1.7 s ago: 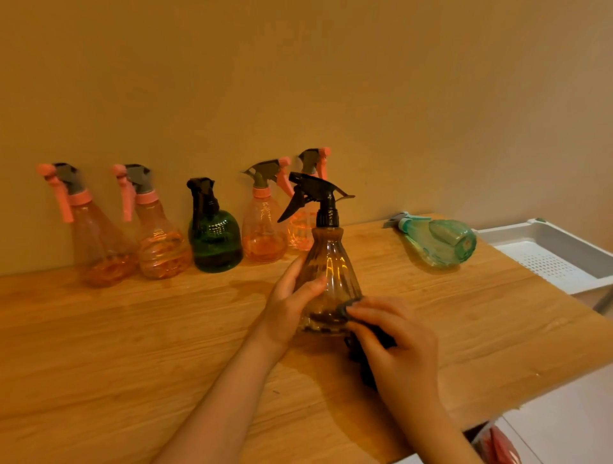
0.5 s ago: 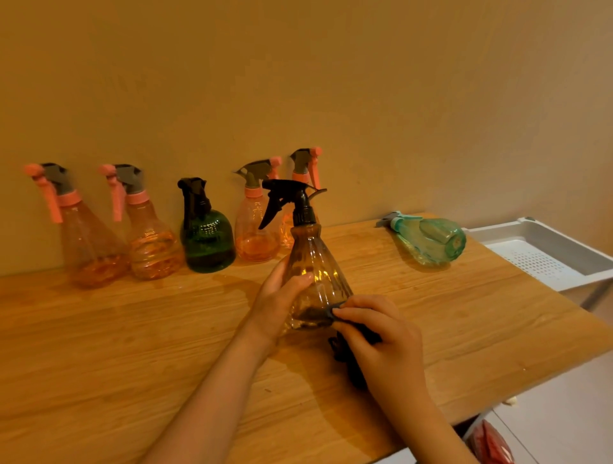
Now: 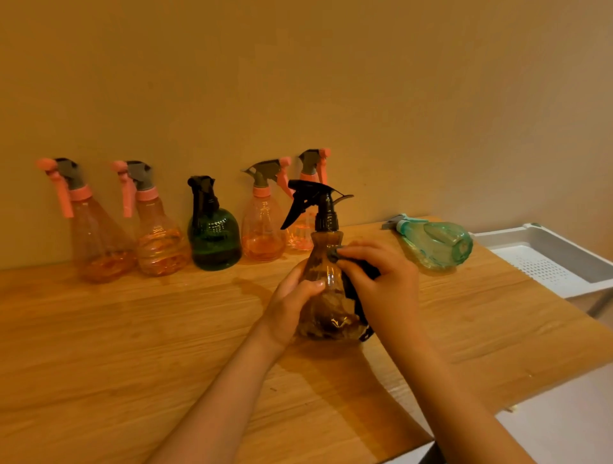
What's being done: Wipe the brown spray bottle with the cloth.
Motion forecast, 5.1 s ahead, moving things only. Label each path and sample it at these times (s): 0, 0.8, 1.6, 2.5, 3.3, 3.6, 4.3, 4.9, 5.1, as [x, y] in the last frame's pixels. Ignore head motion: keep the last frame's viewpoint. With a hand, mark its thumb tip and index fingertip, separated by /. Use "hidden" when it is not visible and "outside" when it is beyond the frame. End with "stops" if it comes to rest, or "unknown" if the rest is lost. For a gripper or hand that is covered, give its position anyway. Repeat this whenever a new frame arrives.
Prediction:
brown spray bottle: [329, 277] [327, 275] [335, 282] [331, 283] [316, 278] [305, 300] [314, 326] [325, 305] [323, 264]
black cloth: [360, 284] [367, 356] [364, 271] [373, 331] [370, 342] [368, 353] [367, 356] [377, 337] [385, 293]
left hand: [329, 284]/[334, 263] [326, 277]/[328, 268] [332, 294]/[339, 270] [321, 291]/[333, 279] [312, 273]/[317, 279] [293, 290]/[314, 297] [331, 329]/[324, 284] [336, 276]/[316, 245] [351, 317]/[297, 205]
right hand: [340, 260]/[338, 246] [354, 342]/[347, 332] [349, 250]/[348, 237] [361, 303]/[364, 288] [356, 320]/[365, 299] [353, 326]/[359, 302] [352, 327]/[359, 305] [359, 300]/[377, 285] [362, 247]/[376, 225]

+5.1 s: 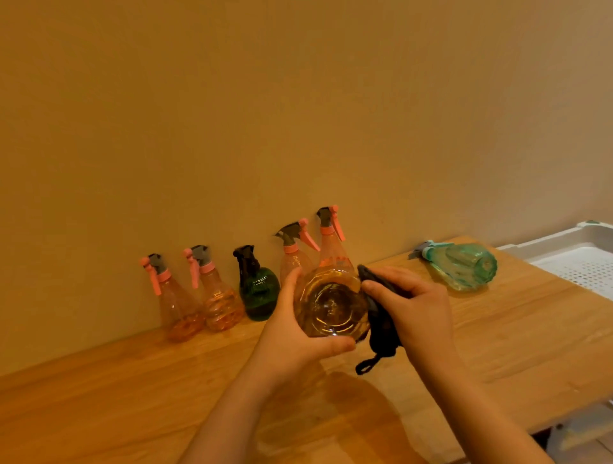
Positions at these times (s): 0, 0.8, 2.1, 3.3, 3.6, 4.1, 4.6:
brown spray bottle: [331, 304] [335, 305] [359, 330] [359, 330] [347, 320] [343, 320] [338, 320]
black cloth: [381, 320] [386, 305] [420, 347] [401, 318] [404, 336] [403, 340] [391, 327]
left hand: [357, 344]/[307, 262] [368, 327]/[324, 260] [386, 368]/[349, 290] [382, 354]/[351, 286] [369, 339]/[338, 280] [366, 341]/[334, 278] [361, 335]/[330, 278]
right hand: [359, 286]/[363, 268] [374, 265]/[373, 250] [386, 316]/[380, 310] [378, 298]/[374, 289] [374, 314]/[366, 299] [375, 314]/[367, 311] [363, 306]/[356, 297]

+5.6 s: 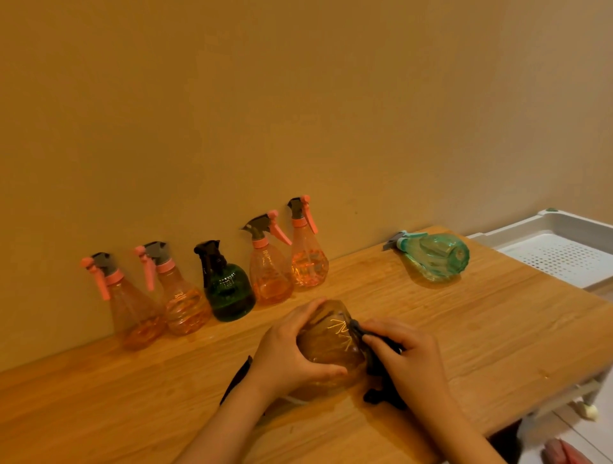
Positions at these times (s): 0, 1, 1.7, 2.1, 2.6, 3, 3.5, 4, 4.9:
brown spray bottle: [324, 349] [311, 344] [313, 334] [309, 337] [302, 332] [308, 329] [305, 333] [305, 333] [299, 332]
black cloth: [379, 365] [356, 329] [363, 358] [360, 358] [311, 300] [301, 287] [333, 300] [331, 271] [323, 285]
left hand: [353, 377]/[333, 297] [295, 305]/[280, 336] [335, 338]/[303, 301] [321, 336]/[319, 316] [311, 327]/[315, 309] [324, 325]/[316, 309] [313, 329]/[315, 310] [315, 336]/[319, 312] [307, 328]/[315, 312]
right hand: [362, 339]/[354, 328] [335, 299]/[328, 291] [348, 331]/[342, 322] [342, 329]/[338, 313] [298, 278]/[292, 273] [295, 284]/[287, 279] [318, 276]/[309, 273] [323, 248]/[313, 246] [309, 255]/[297, 250]

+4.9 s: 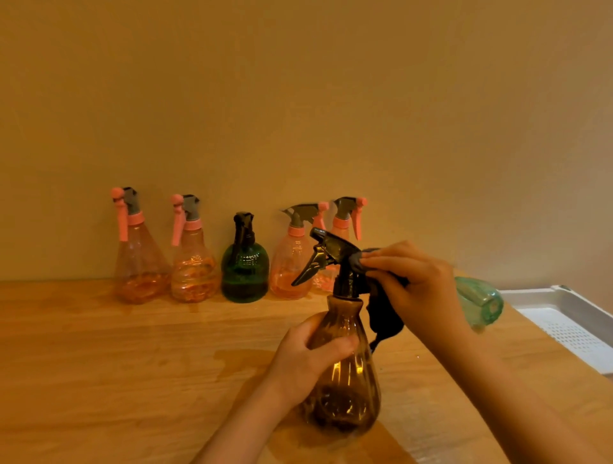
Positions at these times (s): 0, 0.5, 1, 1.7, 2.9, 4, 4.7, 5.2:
brown spray bottle: [343, 344] [342, 344] [344, 347] [343, 349] [347, 350] [331, 345] [330, 347] [325, 339]
black cloth: [380, 301] [382, 296] [374, 276] [352, 264] [370, 260] [362, 307] [358, 310] [357, 323]
left hand: [362, 344]/[359, 326] [367, 334]/[356, 322] [359, 331]/[355, 323] [362, 336]/[356, 319] [361, 342]/[358, 319] [335, 341]/[342, 311] [346, 354]/[340, 309] [341, 359]/[331, 305]
right hand: [372, 264]/[361, 255] [369, 260]/[360, 243] [363, 241]/[352, 233] [334, 236]/[323, 226] [355, 222]/[344, 215] [359, 279]/[351, 268] [358, 288]/[348, 276] [358, 289]/[348, 279]

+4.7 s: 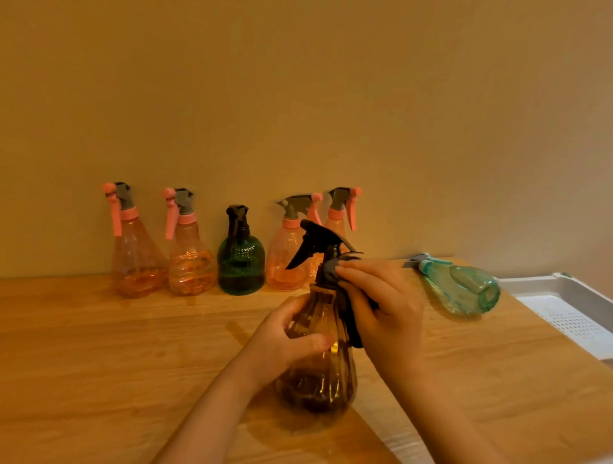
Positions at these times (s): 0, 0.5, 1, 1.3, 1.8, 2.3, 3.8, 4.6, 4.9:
brown spray bottle: [321, 335] [315, 328] [308, 327] [312, 325] [316, 324] [317, 326] [318, 328] [316, 329] [312, 327]
black cloth: [348, 298] [347, 312] [332, 298] [343, 278] [352, 274] [351, 264] [351, 280] [369, 275] [356, 312]
left hand: [335, 341]/[331, 298] [330, 347]/[322, 294] [331, 340]/[317, 292] [325, 335]/[316, 286] [325, 336]/[317, 285] [330, 346]/[321, 290] [328, 349]/[323, 292] [324, 349]/[320, 296] [320, 345]/[321, 299]
right hand: [348, 276]/[338, 265] [349, 278]/[338, 269] [331, 277]/[320, 267] [336, 254]/[330, 245] [353, 245]/[343, 235] [352, 241]/[343, 229] [352, 247]/[343, 236] [369, 246]/[362, 233] [355, 286]/[346, 272]

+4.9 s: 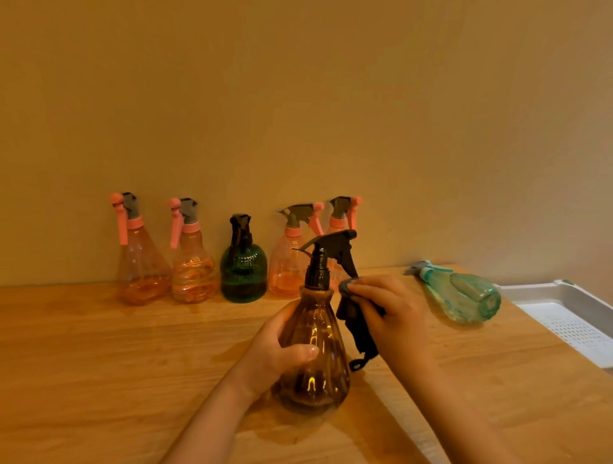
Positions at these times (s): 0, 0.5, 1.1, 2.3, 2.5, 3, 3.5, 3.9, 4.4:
brown spray bottle: [314, 335] [315, 337] [320, 342] [316, 335] [320, 337] [320, 321] [322, 312] [339, 308] [335, 304]
black cloth: [357, 320] [371, 314] [379, 286] [380, 290] [382, 282] [388, 354] [391, 358] stops
left hand: [322, 353]/[323, 307] [322, 357]/[324, 310] [327, 360]/[329, 316] [329, 359]/[321, 302] [332, 362]/[325, 309] [342, 345]/[309, 292] [324, 342]/[301, 291] [334, 335]/[314, 287] [354, 329]/[310, 282]
right hand: [357, 294]/[348, 281] [371, 285]/[365, 270] [380, 252]/[380, 239] [370, 251]/[359, 237] [379, 250]/[371, 235] [392, 328]/[392, 317] [393, 334]/[392, 321] stops

